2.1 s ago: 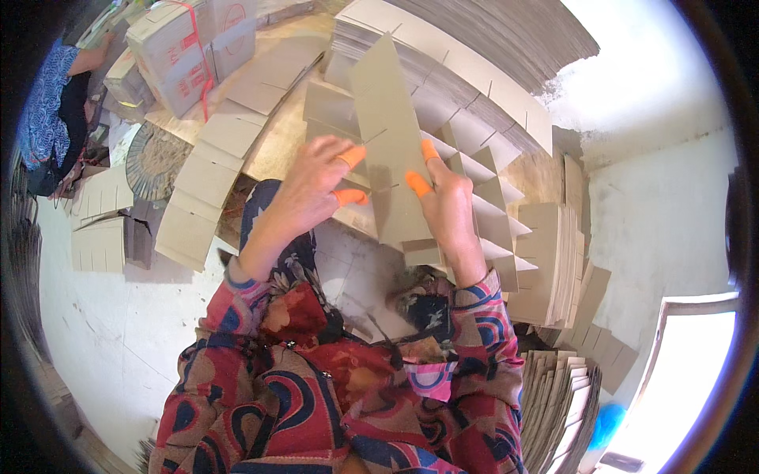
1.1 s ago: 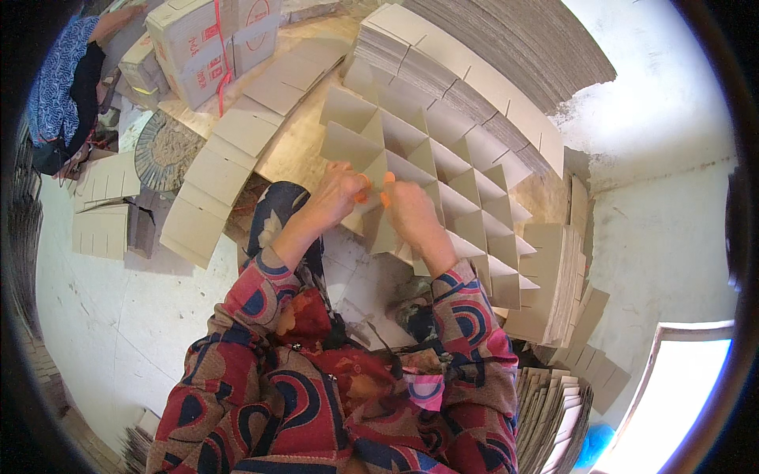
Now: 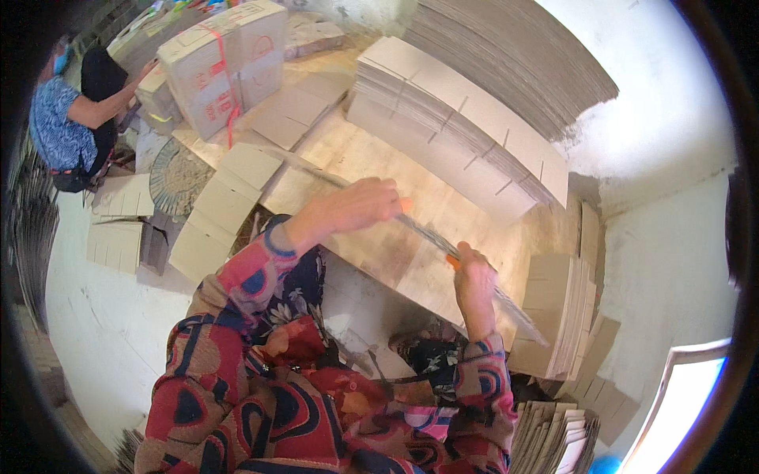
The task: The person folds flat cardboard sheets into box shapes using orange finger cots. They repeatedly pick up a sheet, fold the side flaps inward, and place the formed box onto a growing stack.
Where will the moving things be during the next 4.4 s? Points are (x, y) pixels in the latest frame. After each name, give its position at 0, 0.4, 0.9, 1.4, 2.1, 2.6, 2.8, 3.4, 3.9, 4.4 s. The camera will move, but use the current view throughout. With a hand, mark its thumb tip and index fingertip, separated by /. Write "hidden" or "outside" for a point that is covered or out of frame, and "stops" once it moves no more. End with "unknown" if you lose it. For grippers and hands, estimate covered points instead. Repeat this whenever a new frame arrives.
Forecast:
cardboard divider grid: (409, 223) (271, 104) (260, 146) stops
short slotted cardboard strip: hidden hidden hidden (536, 305) (582, 257) (582, 246) (573, 243) (583, 243) (584, 240) (574, 229)
long slotted cardboard strip: (472, 101) (472, 101) (472, 101) (472, 101) (472, 101) (468, 105) (470, 109) (465, 142) (460, 187) (458, 237)
left hand: (383, 218)/(399, 208) (255, 170)/(260, 137) (327, 242)/(320, 210) (326, 253)/(321, 229) (419, 209)/(424, 178) (492, 154)/(493, 143) (500, 151)/(500, 146) (498, 188)/(521, 181) (485, 239)/(497, 230) (518, 203)/(530, 175)
right hand: (453, 263)/(460, 254) (502, 279)/(513, 264) (550, 325)/(558, 319) (542, 331)/(556, 330) (567, 290)/(571, 287) (565, 274)/(561, 266) (558, 266)/(557, 259) (553, 266)/(559, 261) (546, 260)/(553, 255) (532, 254)/(535, 249)

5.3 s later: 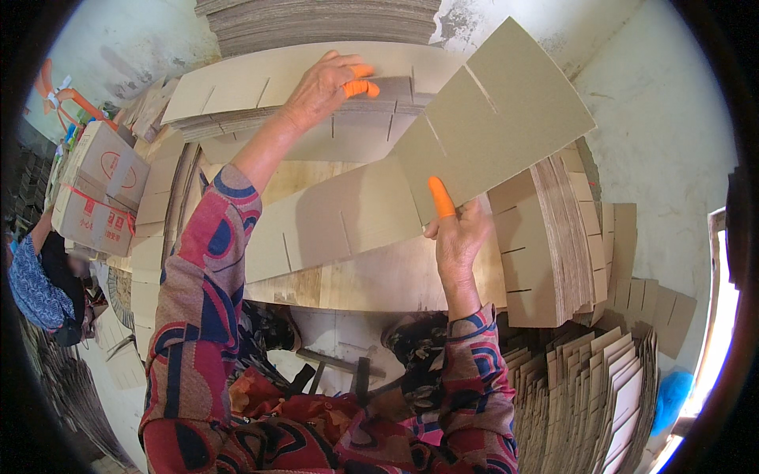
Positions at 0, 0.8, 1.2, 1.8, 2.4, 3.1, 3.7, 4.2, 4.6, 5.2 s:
short slotted cardboard strip: (489, 128) (493, 123) (487, 140) (479, 141) (460, 140) (458, 140) (456, 140) (462, 136) (437, 144) (421, 216)
long slotted cardboard strip: (344, 216) (348, 224) (348, 230) hidden hidden hidden hidden hidden hidden (336, 270)
long slotted cardboard strip: (302, 73) (310, 133) (312, 140) (353, 216) (340, 210) (338, 211) (337, 212) (341, 238) (331, 264) (341, 238)
long slotted cardboard strip: hidden (309, 68) (309, 68) (309, 68) (306, 73) (303, 65) (305, 89) (298, 156) (295, 196) (305, 204)
left hand: (362, 90)/(370, 80) (368, 163)/(392, 131) (368, 170)/(381, 145) (401, 174)/(392, 123) (362, 93)/(375, 73) (355, 81)/(362, 76) (360, 105)/(375, 82) (374, 173)/(388, 144) (378, 208)/(390, 176) (342, 217)/(325, 169)
right hand: (440, 212)/(444, 202) (443, 212)/(447, 197) (468, 192)/(474, 175) (455, 211)/(461, 204) (442, 196)/(444, 187) (447, 204)/(445, 182) (439, 204)/(443, 198) (443, 196)/(451, 192) (451, 208)/(454, 211) (429, 187)/(435, 177)

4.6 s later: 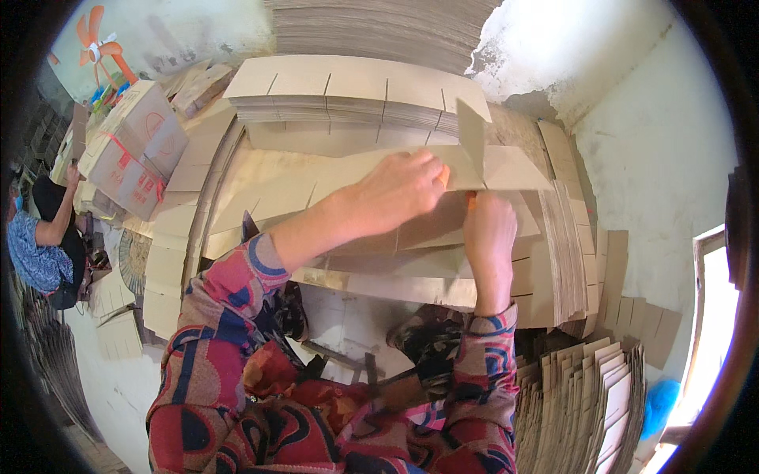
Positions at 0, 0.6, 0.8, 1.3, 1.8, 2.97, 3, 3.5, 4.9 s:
short slotted cardboard strip: (474, 154) (445, 215) (457, 239) stops
long slotted cardboard strip: hidden (376, 251) (376, 251) (376, 251) (379, 265) (357, 268) stops
long slotted cardboard strip: (379, 241) (378, 227) (360, 226) stops
long slotted cardboard strip: (362, 178) (345, 195) (342, 192) (342, 192) (342, 192) (342, 192) (337, 192) (337, 185) (334, 183)
short slotted cardboard strip: (531, 255) (531, 255) (531, 255) (531, 255) (561, 218) (418, 211) (417, 213) (407, 217) (394, 229)
left hand: (424, 198)/(437, 174) (377, 211)/(367, 168) (383, 210)/(370, 163) (368, 255)/(367, 220) (350, 263)/(355, 254) (354, 219)/(350, 203) (351, 205)/(345, 189) (335, 180)/(332, 179) (335, 221)/(333, 184)
right hand: (476, 208)/(478, 211) (452, 195)/(457, 188) (534, 235)/(545, 224) (541, 280)/(558, 270) (571, 257)/(584, 240) (466, 256)/(466, 215) (464, 257)/(463, 216) (448, 257)/(449, 218) (498, 252)/(507, 238)

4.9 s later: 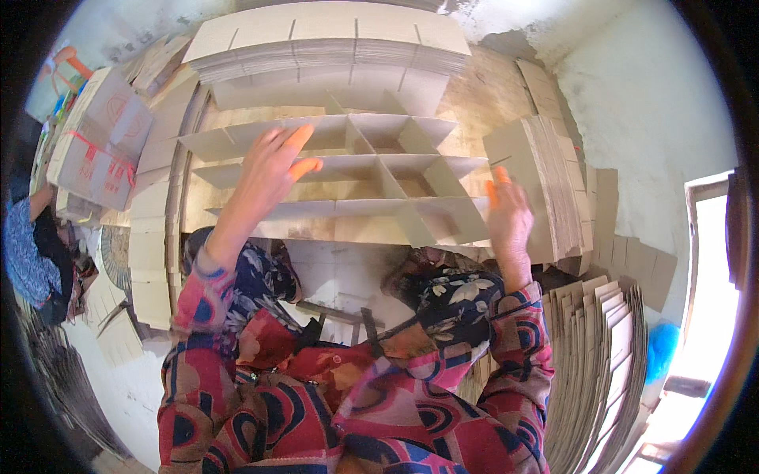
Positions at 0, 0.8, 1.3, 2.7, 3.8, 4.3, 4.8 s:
long slotted cardboard strip: (344, 209) (344, 209) (332, 209) (346, 204) (346, 204) (272, 207) (272, 205)
short slotted cardboard strip: (516, 172) (552, 176) (337, 138) (319, 174) stops
short slotted cardboard strip: hidden hidden (508, 204) (508, 204) (455, 112) (219, 149) (210, 157)
left hand: (315, 166)/(310, 127) (299, 220)/(289, 187) (296, 213)/(296, 198) (288, 216)/(279, 185) (260, 210)/(246, 185) (259, 208)/(251, 197) (260, 205)/(254, 197)
right hand: (491, 187)/(499, 173) (560, 215)/(569, 212) (410, 184)/(429, 133) (518, 196)/(524, 178) (482, 165)/(517, 133) (299, 171)/(299, 117) (289, 166)/(288, 116)

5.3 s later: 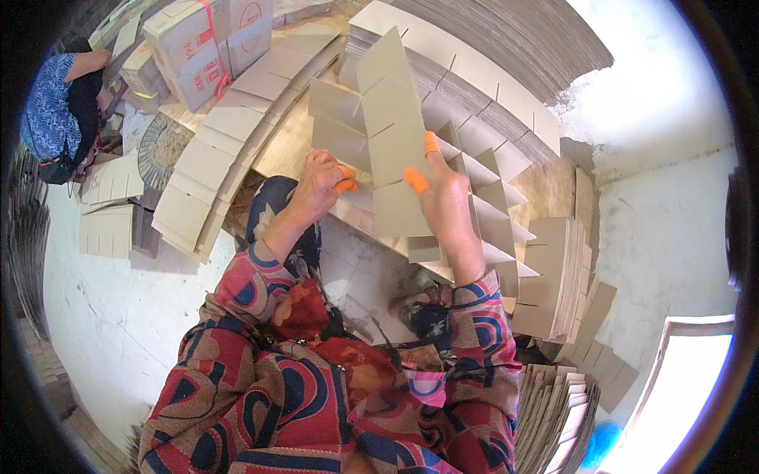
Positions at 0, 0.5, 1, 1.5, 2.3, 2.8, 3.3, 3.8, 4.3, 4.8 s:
long slotted cardboard strip: (362, 193) (363, 193) (364, 191) (402, 207) hidden hidden hidden hidden hidden hidden
short slotted cardboard strip: (395, 133) (386, 133) (379, 140) (368, 142) hidden hidden hidden hidden hidden hidden
cardboard divider grid: hidden hidden hidden hidden (409, 196) (409, 200) (345, 72) (332, 100) stops
short slotted cardboard strip: (543, 275) (543, 275) (543, 275) (543, 275) (543, 275) (543, 275) (543, 275) (543, 275) (543, 275) (623, 234)
left hand: (352, 185)/(352, 179) (354, 186)/(355, 177) (357, 185)/(356, 177) (360, 179)/(361, 174) (380, 182)/(407, 136) (385, 184)/(408, 165) (264, 139)/(271, 111) (268, 129)/(258, 105) (371, 144)/(378, 122) (498, 117)/(511, 87)
right hand: (413, 177)/(433, 136) (404, 179)/(421, 135) (394, 176)/(403, 135) (379, 179)/(382, 155) (435, 230)/(446, 211) (445, 242)/(459, 228) (528, 265)/(544, 252) (553, 301)/(565, 296) (550, 302)/(554, 299) (557, 255)/(558, 258)

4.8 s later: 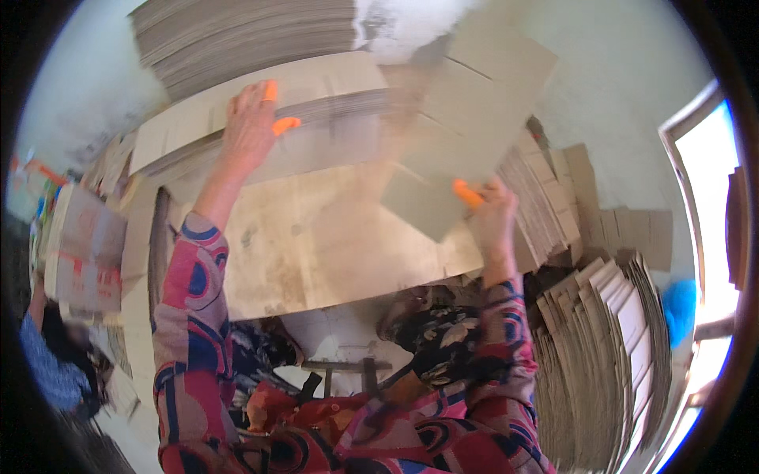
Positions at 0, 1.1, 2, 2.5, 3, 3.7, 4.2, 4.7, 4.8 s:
short slotted cardboard strip: (472, 130) (410, 122) (425, 111) (408, 113) (416, 108) (394, 111) (398, 102) stops
long slotted cardboard strip: (255, 95) (252, 104) (265, 196) (258, 201) (284, 222) (294, 226) (296, 228) (303, 231) (303, 235)
long slotted cardboard strip: hidden hidden (243, 101) (243, 101) (243, 101) (239, 109) (240, 139) (256, 155) (258, 160)
left hand: (289, 118)/(272, 82) (285, 111)/(302, 92) (321, 221)/(331, 198) (306, 226)/(319, 197) (342, 225)/(332, 172) (288, 113)/(295, 97) (291, 141)/(306, 112) (312, 171)/(324, 147) (316, 177)/(322, 156)
right hand: (468, 186)/(472, 187) (411, 177)/(406, 178) (416, 188)/(407, 175) (407, 183)/(397, 170) (397, 186)/(392, 174) (375, 188)/(374, 180) (380, 193)/(376, 180) (381, 190)/(379, 181) (389, 182)/(386, 170)

